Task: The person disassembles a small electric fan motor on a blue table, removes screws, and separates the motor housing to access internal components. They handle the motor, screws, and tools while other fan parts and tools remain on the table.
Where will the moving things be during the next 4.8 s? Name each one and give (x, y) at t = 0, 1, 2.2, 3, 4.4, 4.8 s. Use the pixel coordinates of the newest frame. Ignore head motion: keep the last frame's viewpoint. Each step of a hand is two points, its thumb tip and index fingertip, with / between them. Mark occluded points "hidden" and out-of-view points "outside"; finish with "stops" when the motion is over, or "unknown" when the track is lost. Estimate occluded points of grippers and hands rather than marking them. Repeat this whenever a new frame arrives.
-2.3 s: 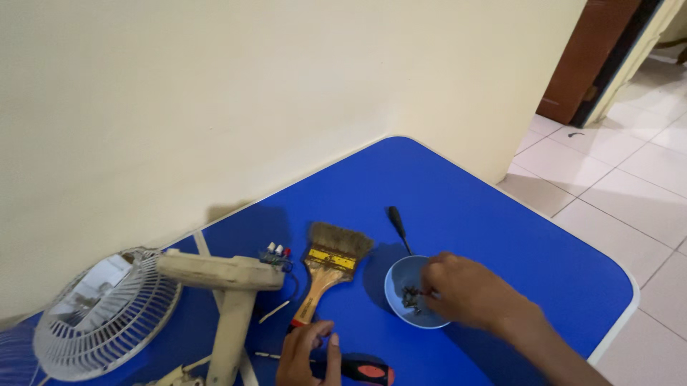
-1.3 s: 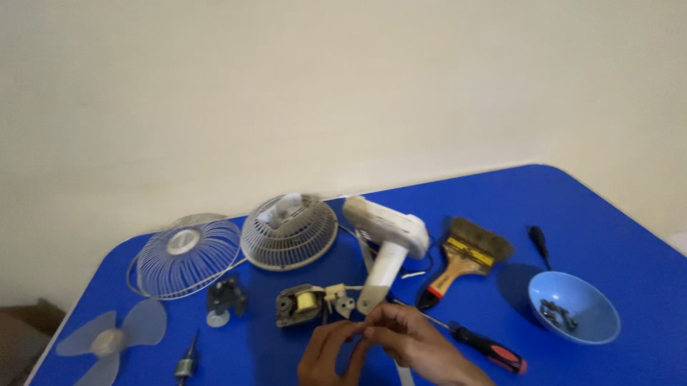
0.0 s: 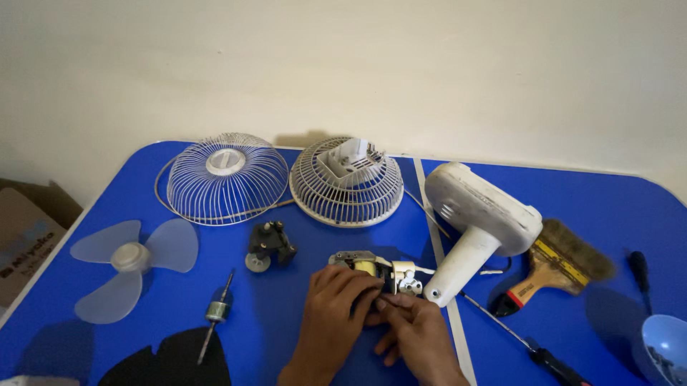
small metal screw: hidden hidden (397, 296) (391, 297) (395, 295) (381, 287)
left hand: (374, 292)/(376, 281) (371, 291)/(370, 277) (387, 303)/(389, 289) (389, 304)/(385, 291) (384, 305)/(383, 292) (378, 292)/(373, 285)
right hand: (383, 305)/(374, 301) (379, 302)/(372, 300) (410, 310)/(395, 308) (403, 311)/(394, 305) (386, 318)/(388, 305) (390, 318)/(388, 305)

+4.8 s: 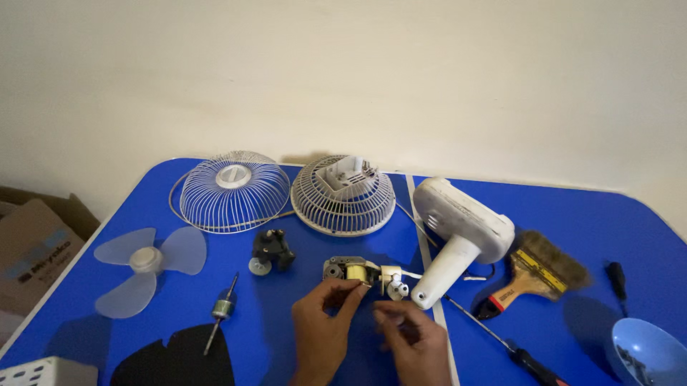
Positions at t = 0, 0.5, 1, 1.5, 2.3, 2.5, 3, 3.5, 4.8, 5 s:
left hand: (364, 288)/(360, 283) (370, 275)/(366, 271) (371, 273)/(365, 271) (374, 273)/(366, 272) (371, 288)/(368, 276) stops
right hand: (377, 316)/(376, 304) (382, 296)/(386, 261) (385, 298)/(390, 263) (387, 294)/(391, 263) (385, 298)/(390, 267) (385, 301)/(387, 268) (384, 301)/(388, 269) stops

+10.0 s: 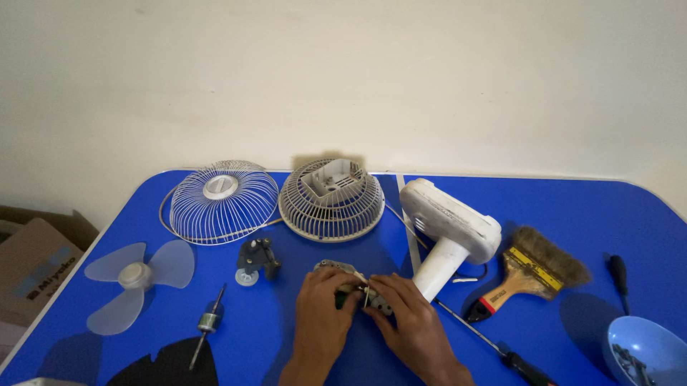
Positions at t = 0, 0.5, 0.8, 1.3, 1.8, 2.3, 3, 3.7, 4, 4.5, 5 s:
fan motor with yellow coil and bracket: (343, 270) (342, 269) (343, 269) (343, 271) (342, 270) (343, 279) (337, 284) (337, 284) (337, 284) (339, 283) (349, 290)
screwdriver with black and red handle: (510, 359) (510, 359) (510, 359) (510, 359) (510, 359) (510, 359) (494, 352) (387, 336) (341, 309) (297, 262) (305, 282)
curved dark metal link: hidden hidden hidden hidden hidden (351, 305) (351, 305) (351, 305) (351, 305) (351, 305) (366, 305)
left hand: (359, 294)/(356, 280) (351, 287)/(352, 280) (354, 285)/(354, 278) (352, 294)/(354, 282) (359, 293)/(358, 274) (349, 312)/(334, 291) (352, 319)/(344, 305) (401, 379)/(392, 321) (337, 326)/(336, 294) (308, 264)/(303, 257) (319, 276)/(317, 274)
right hand: (368, 313)/(372, 282) (367, 313)/(373, 281) (364, 315)/(373, 281) (365, 313)/(372, 280) (365, 313)/(371, 281) (369, 314)/(380, 274) (485, 355)/(487, 332) (393, 316)/(405, 320) (381, 308)/(378, 298) (371, 317)/(388, 275) (388, 306)/(389, 267)

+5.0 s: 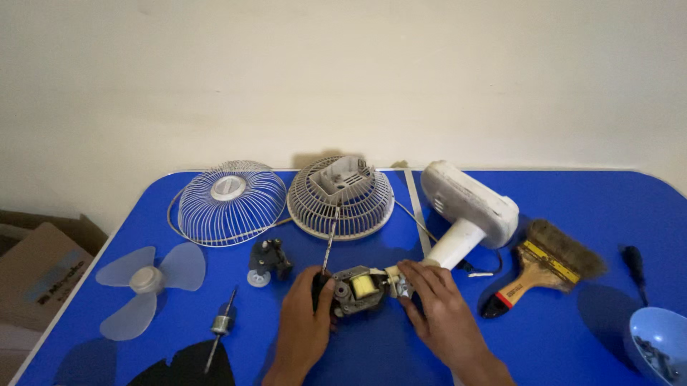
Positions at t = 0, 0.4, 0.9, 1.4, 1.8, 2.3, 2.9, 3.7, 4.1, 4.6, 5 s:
screwdriver with black and red handle: (320, 280) (327, 283) (315, 300) (317, 320) (316, 328) (304, 331) (302, 338) stops
left hand: (333, 274)/(330, 272) (336, 281)/(326, 270) (326, 300)/(322, 281) (326, 325)/(323, 296) (328, 339)/(324, 306) (311, 337)/(314, 306) (304, 347)/(310, 313) stops
right hand: (403, 302)/(402, 263) (422, 293)/(426, 263) (388, 316)/(398, 309) (393, 311)/(394, 304) (393, 313)/(395, 309) stops

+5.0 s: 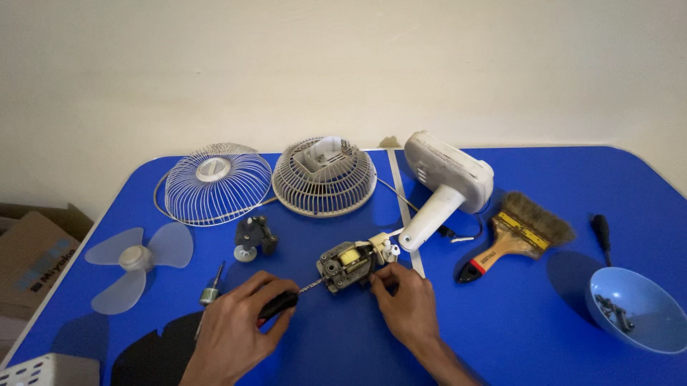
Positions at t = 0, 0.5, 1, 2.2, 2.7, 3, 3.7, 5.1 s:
screwdriver with black and red handle: (288, 299) (287, 300) (290, 299) (293, 296) (293, 296) (295, 297) (291, 293) (280, 278)
left hand: (287, 312)/(292, 288) (289, 313)/(292, 288) (294, 312)/(297, 276) (294, 300)/(290, 298) (288, 296)/(283, 314) (289, 297)/(284, 318) (298, 299)/(289, 293) (290, 280)/(277, 279)
right hand: (375, 278)/(377, 281) (373, 278)/(375, 282) (372, 275)/(377, 277) (375, 274)/(379, 278) (377, 271)/(384, 277) (388, 271)/(386, 228) (383, 269)/(375, 234) (378, 270)/(370, 237)

